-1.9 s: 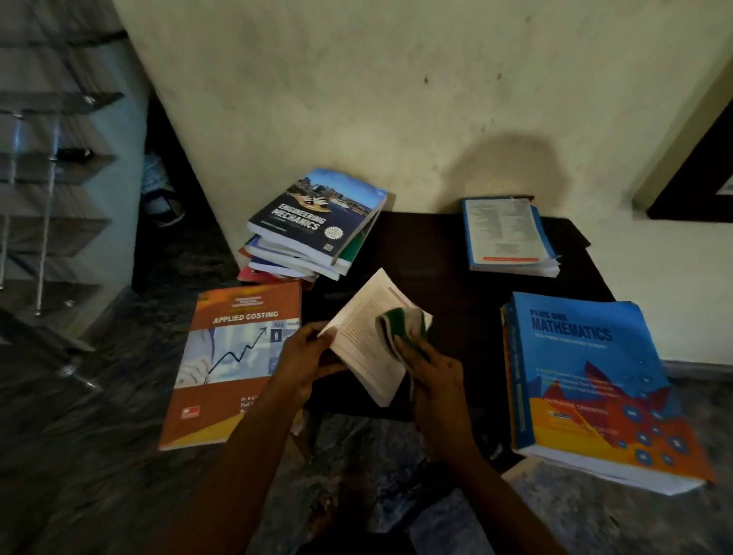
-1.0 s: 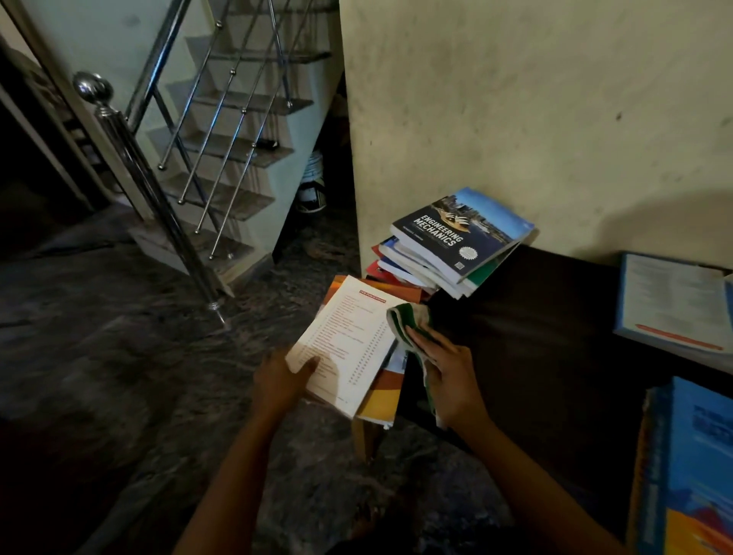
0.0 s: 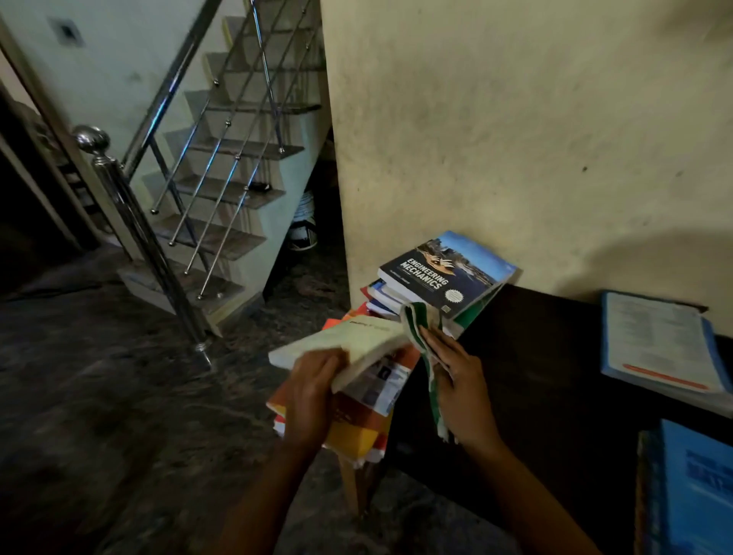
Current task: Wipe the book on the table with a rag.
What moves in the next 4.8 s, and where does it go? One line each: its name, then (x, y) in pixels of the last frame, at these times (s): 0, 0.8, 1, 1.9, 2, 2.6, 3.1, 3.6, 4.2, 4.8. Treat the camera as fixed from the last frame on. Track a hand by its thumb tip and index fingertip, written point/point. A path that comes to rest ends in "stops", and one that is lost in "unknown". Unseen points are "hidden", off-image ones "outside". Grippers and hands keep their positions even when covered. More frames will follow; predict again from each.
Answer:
green and white striped rag: (420, 325) (644, 339) (727, 355) (712, 311) (687, 322) (558, 380) (560, 367) (464, 362) (486, 392) (516, 487)
pale green Family Law book: (344, 346) (347, 369) stops
blue and red Management Accounting book: (662, 342) (662, 342) (662, 342) (602, 321) (589, 354) (493, 426) (501, 420) (490, 439) stops
left hand: (341, 372)/(342, 355) (539, 346)/(543, 344) (603, 324)/(590, 332) (558, 332)/(575, 318) (537, 359)/(568, 357) (457, 424)/(438, 412) (470, 403)/(462, 397) (424, 393)/(441, 413) (426, 393)/(444, 413) (453, 415)/(443, 409)
right hand: (434, 361)/(421, 323) (652, 379)/(650, 338) outside/(732, 358) (717, 365)/(721, 318) (698, 376)/(706, 327) (572, 417)/(562, 386) (574, 399)/(566, 369) (485, 386)/(465, 364) (514, 423)/(488, 402) (521, 522)/(510, 499)

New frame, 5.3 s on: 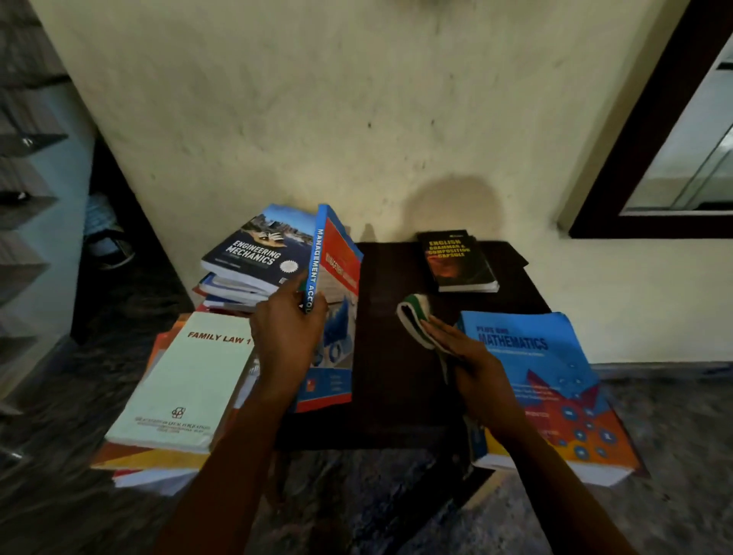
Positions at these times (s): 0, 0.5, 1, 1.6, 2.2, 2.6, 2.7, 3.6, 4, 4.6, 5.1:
green and white striped rag: (417, 316) (438, 331) (381, 325) (326, 391) (377, 372) (366, 387) (378, 347) (270, 329) (366, 284) (494, 241) (481, 230)
blue and red Management Accounting book: (332, 309) (359, 388) (358, 400) (368, 398) (364, 405) (364, 393) (352, 367) (184, 375) (179, 387) stops
black English Grammar book: (457, 261) (457, 261) (457, 261) (457, 261) (457, 261) (457, 261) (457, 261) (457, 261) (457, 261) (455, 255) (445, 234)
left hand: (322, 288)/(309, 268) (407, 455)/(406, 431) (331, 397)/(294, 373) (285, 393)/(313, 405) (281, 389)/(316, 404) (313, 384)/(315, 374) (310, 354)/(311, 339) (226, 448)/(222, 412) (299, 332)/(301, 314) (453, 265)/(444, 274) (425, 241)/(417, 237)
right hand: (448, 359)/(424, 319) (461, 368)/(445, 334) (404, 350)/(385, 321) (343, 436)/(321, 414) (385, 417)/(368, 382) (381, 412)/(365, 383) (391, 384)/(379, 348) (294, 356)/(277, 324) (390, 311)/(380, 280) (509, 267)/(504, 237) (496, 254)/(485, 231)

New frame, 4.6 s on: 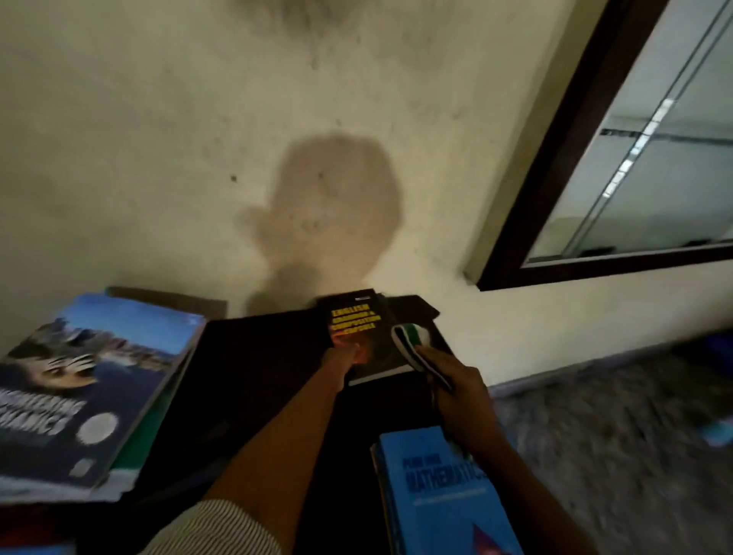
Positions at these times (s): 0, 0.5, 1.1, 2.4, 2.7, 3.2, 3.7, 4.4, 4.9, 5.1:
green and white striped rag: (412, 343) (396, 331) (255, 471) outside outside (315, 553) (241, 477) (288, 497) outside outside
black English Grammar book: (364, 334) (350, 322) outside outside outside outside outside outside outside outside
left hand: (363, 349)/(353, 355) (325, 334)/(315, 323) outside outside outside outside outside outside outside outside
right hand: (435, 380)/(424, 338) (417, 363)/(400, 333) (290, 500)/(257, 468) outside outside outside/(317, 551) (249, 529)/(228, 483) (301, 537)/(275, 499) outside outside

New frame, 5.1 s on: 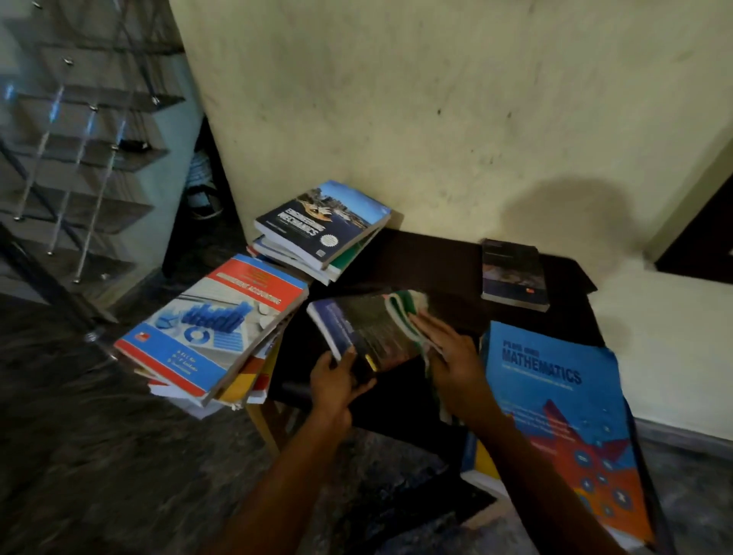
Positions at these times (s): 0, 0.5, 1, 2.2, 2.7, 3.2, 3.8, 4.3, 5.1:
green and white striped rag: (407, 312) (320, 284) (334, 292) (564, 269) (489, 225) (390, 290) (349, 359) (382, 371) (399, 329)
black English Grammar book: (361, 332) (237, 244) (226, 305) hidden (221, 309) stops
slim dark grey paperback: (513, 274) (513, 274) (513, 274) (523, 271) (446, 264) (375, 352) (374, 350) (375, 353) (359, 350)
left hand: (349, 349)/(352, 353) (196, 292)/(199, 267) (237, 355)/(238, 317) (509, 284)/(492, 286) (403, 276)/(409, 279) (329, 374)/(332, 374) (323, 378)/(329, 370) (336, 379)/(331, 372) (348, 413)/(371, 387)
right hand: (427, 343)/(410, 313) (340, 318)/(319, 283) (354, 323)/(335, 288) (576, 288)/(570, 268) (498, 255)/(484, 229) (396, 309)/(392, 289) (363, 382)/(352, 365) (387, 416)/(368, 391) (410, 350)/(397, 322)

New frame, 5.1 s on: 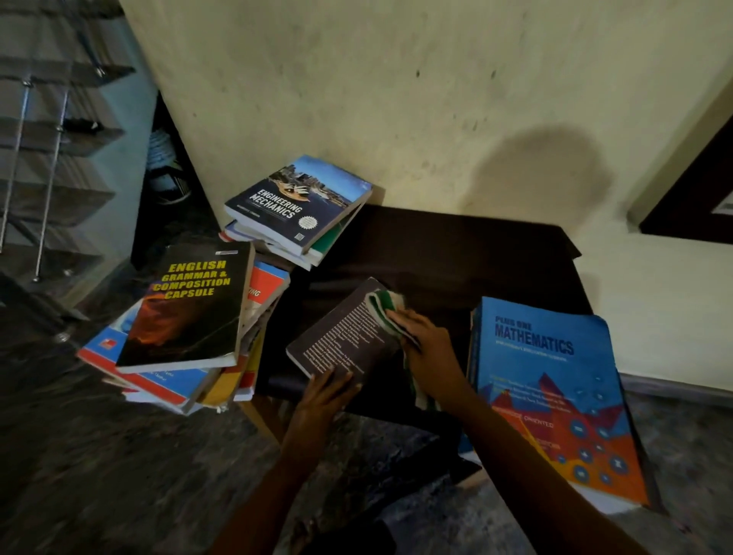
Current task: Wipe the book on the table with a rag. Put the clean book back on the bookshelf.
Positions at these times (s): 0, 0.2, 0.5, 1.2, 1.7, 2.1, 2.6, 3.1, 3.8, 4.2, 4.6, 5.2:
green and white striped rag: (388, 311) (379, 291) (346, 313) (376, 342) (393, 299) (414, 244) (430, 273) stops
book stack with blue Mathematics cover: (552, 395) (552, 395) (552, 395) (552, 395) (552, 395) (552, 395) (552, 395) (552, 395) (526, 400) (530, 398) (554, 401) (538, 401)
left hand: (341, 401)/(363, 373) (325, 382)/(312, 370) (307, 378)/(320, 378) (312, 384)/(326, 387) (334, 369)/(325, 352) (367, 364)/(357, 349) (363, 360)/(358, 350) (410, 352)/(413, 338) (519, 353)/(499, 359) (503, 351)/(519, 368) (533, 339)/(514, 354) (483, 350)/(518, 373)
right hand: (401, 333)/(386, 305) (393, 307)/(381, 284) (353, 341)/(338, 326) (382, 377)/(364, 345) (409, 325)/(394, 303) (429, 256)/(414, 240) (398, 338)/(414, 332) (427, 333)/(428, 321) (577, 383)/(562, 381) (590, 387)/(571, 389) (610, 387)/(581, 390) (582, 383)/(563, 385)

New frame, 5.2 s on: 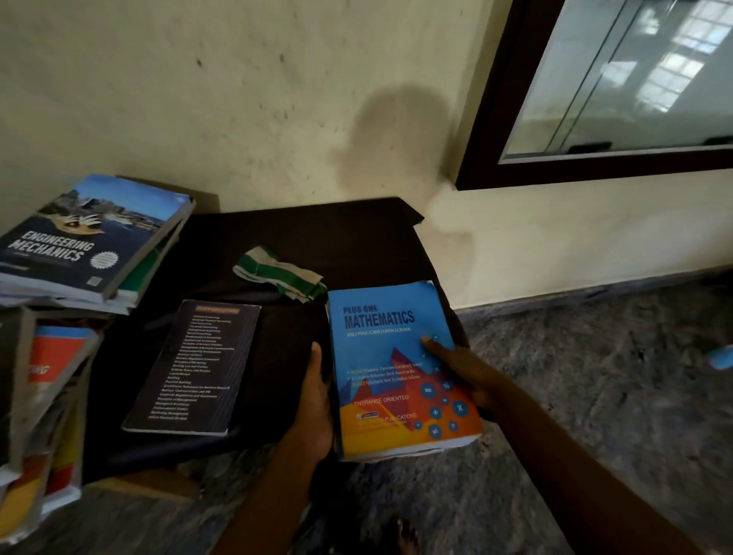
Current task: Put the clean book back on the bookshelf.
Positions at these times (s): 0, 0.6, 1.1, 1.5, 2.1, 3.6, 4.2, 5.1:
book stack with blue Mathematics cover: (399, 368) (398, 376) (386, 413) (426, 422) outside outside outside outside
left hand: (327, 346)/(362, 356) (349, 378)/(363, 394) (355, 394)/(362, 398) (391, 386)/(397, 394) outside/(709, 349) outside outside outside
right hand: (419, 345)/(411, 348) (420, 369)/(411, 367) (413, 411)/(400, 415) (459, 415)/(437, 420) outside outside outside outside

